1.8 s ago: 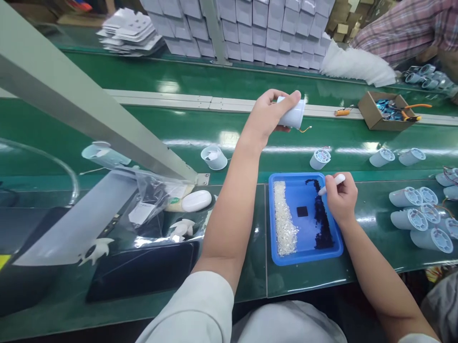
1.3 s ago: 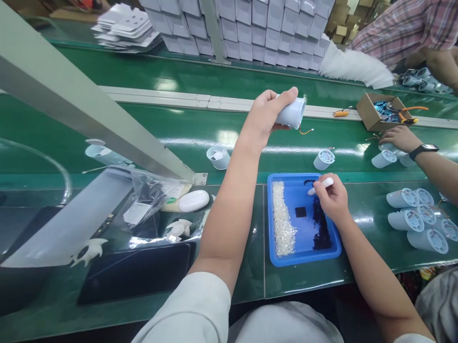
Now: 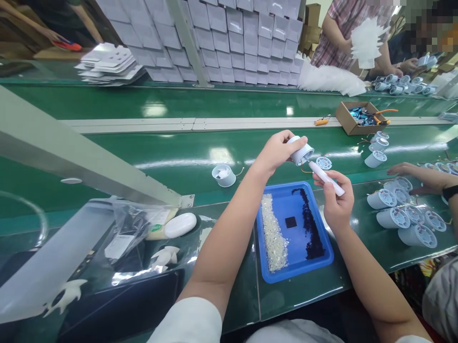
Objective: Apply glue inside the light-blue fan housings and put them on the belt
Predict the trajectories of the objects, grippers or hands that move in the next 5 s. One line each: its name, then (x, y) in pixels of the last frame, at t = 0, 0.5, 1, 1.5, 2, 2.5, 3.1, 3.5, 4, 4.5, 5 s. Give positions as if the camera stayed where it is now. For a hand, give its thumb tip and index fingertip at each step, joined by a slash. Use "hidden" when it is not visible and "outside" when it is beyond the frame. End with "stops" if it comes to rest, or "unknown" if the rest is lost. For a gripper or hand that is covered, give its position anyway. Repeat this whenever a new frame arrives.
white glue pen: (326, 178) (312, 179) (313, 184) (321, 177) (310, 177) (295, 197) (291, 201) (302, 201) (315, 199) stops
light-blue fan housing: (301, 151) (308, 156) (317, 162) (320, 155) (292, 146) (288, 164) (337, 162) stops
light-blue fan housing: (223, 175) (223, 175) (223, 175) (223, 175) (223, 175) (223, 175) (254, 162) (253, 142) (254, 131) stops
left hand: (307, 139)/(296, 146) (308, 140)/(296, 152) (321, 136)/(300, 159) (333, 146)/(316, 149) (304, 142)/(293, 142) (292, 174)/(293, 157) (260, 166)/(258, 153) (260, 140)/(254, 130) (261, 109)/(256, 117) (263, 109)/(256, 118) (260, 109)/(252, 112)
right hand: (326, 182)/(325, 175) (311, 183)/(304, 182) (316, 187)/(301, 185) (322, 183)/(311, 184) (312, 184)/(312, 179) (292, 195)/(293, 195) (287, 199)/(290, 200) (295, 198)/(299, 203) (306, 191)/(316, 202) (305, 191)/(315, 202) (307, 186)/(316, 199)

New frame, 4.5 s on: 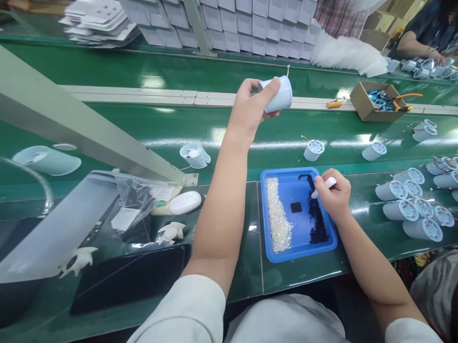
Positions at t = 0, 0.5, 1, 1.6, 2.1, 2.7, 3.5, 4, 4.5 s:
white glue pen: (324, 187) (324, 185) (325, 185) (322, 185) (324, 184) (331, 176) (341, 164) (339, 166) (329, 173)
light-blue fan housing: (277, 94) (273, 92) (274, 88) (274, 92) (271, 89) (302, 120) (354, 123) (368, 126) hidden
left hand: (277, 79)/(268, 90) (274, 79)/(265, 82) (270, 70)/(269, 82) (268, 64)/(271, 77) (269, 61)/(276, 73) (308, 101)/(308, 112) (320, 120)/(313, 126) (324, 122)/(317, 129) (331, 116)/(315, 140)
right hand: (315, 177)/(323, 189) (317, 172)/(325, 187) (317, 174)/(324, 187) (315, 175)/(322, 187) (317, 174)/(324, 186) (337, 175)/(333, 175) (344, 164)/(338, 159) (340, 167)/(338, 157) (332, 178)/(315, 171)

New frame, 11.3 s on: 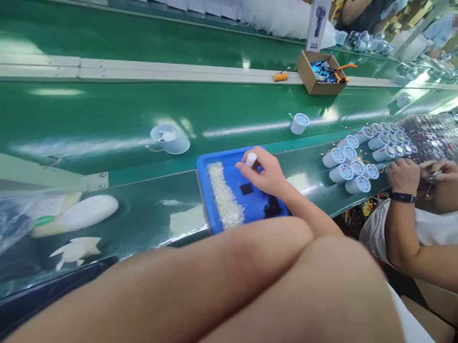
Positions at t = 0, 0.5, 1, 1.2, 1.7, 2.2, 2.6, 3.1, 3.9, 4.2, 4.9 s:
white glue pen: (250, 160) (252, 159) (251, 160) (248, 163) (248, 163) (265, 154) (256, 158) (278, 135) (261, 137) (264, 141) (270, 127)
light-blue fan housing: hidden hidden hidden (125, 53) (127, 49) (131, 40) (182, 65) (241, 104) (249, 106) (257, 112) (208, 100)
right hand: (234, 164)/(243, 168) (236, 160)/(244, 164) (242, 154)/(248, 161) (237, 160)/(246, 166) (235, 162)/(247, 168) (255, 145)/(262, 156) (243, 159)/(250, 164) (279, 138)/(282, 134) (260, 143)/(259, 140) (267, 146)/(255, 145) (273, 135)/(269, 135)

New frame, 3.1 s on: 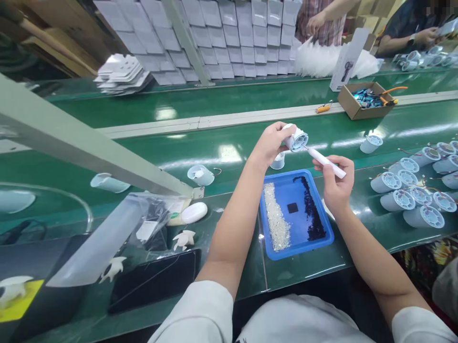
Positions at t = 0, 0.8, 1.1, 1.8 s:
white glue pen: (326, 163) (309, 163) (312, 167) (317, 154)
light-blue fan housing: (296, 139) (302, 141) (309, 145) (270, 138)
left hand: (295, 126)/(290, 132) (299, 121)/(290, 135) (294, 120)/(296, 138) (281, 141)/(270, 135)
right hand: (327, 165)/(330, 162) (308, 169)/(306, 166) (316, 172)/(303, 170) (319, 161)/(315, 161)

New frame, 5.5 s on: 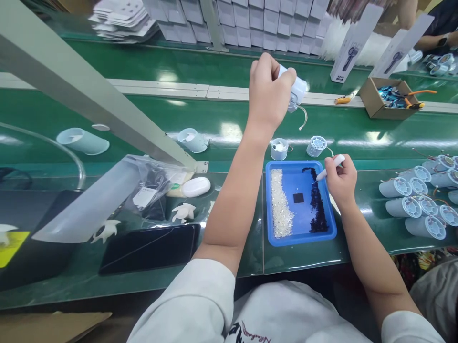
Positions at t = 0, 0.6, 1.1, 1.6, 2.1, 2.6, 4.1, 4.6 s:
white glue pen: (330, 168) (330, 166) (329, 168) (347, 160) (347, 157) (331, 158) (322, 170) (325, 171)
light-blue fan housing: hidden hidden (293, 91) (312, 118) (327, 130) (335, 134) (301, 139) (301, 139)
light-blue fan housing: (279, 149) (279, 149) (279, 149) (279, 149) (279, 149) hidden (323, 120) (287, 91)
right hand: (324, 157)/(331, 169) (323, 157)/(331, 168) (324, 159)/(330, 169) (344, 164)/(346, 160) (347, 158)/(346, 153) (334, 164)/(316, 166) (312, 168)/(319, 176) (316, 167)/(322, 175)

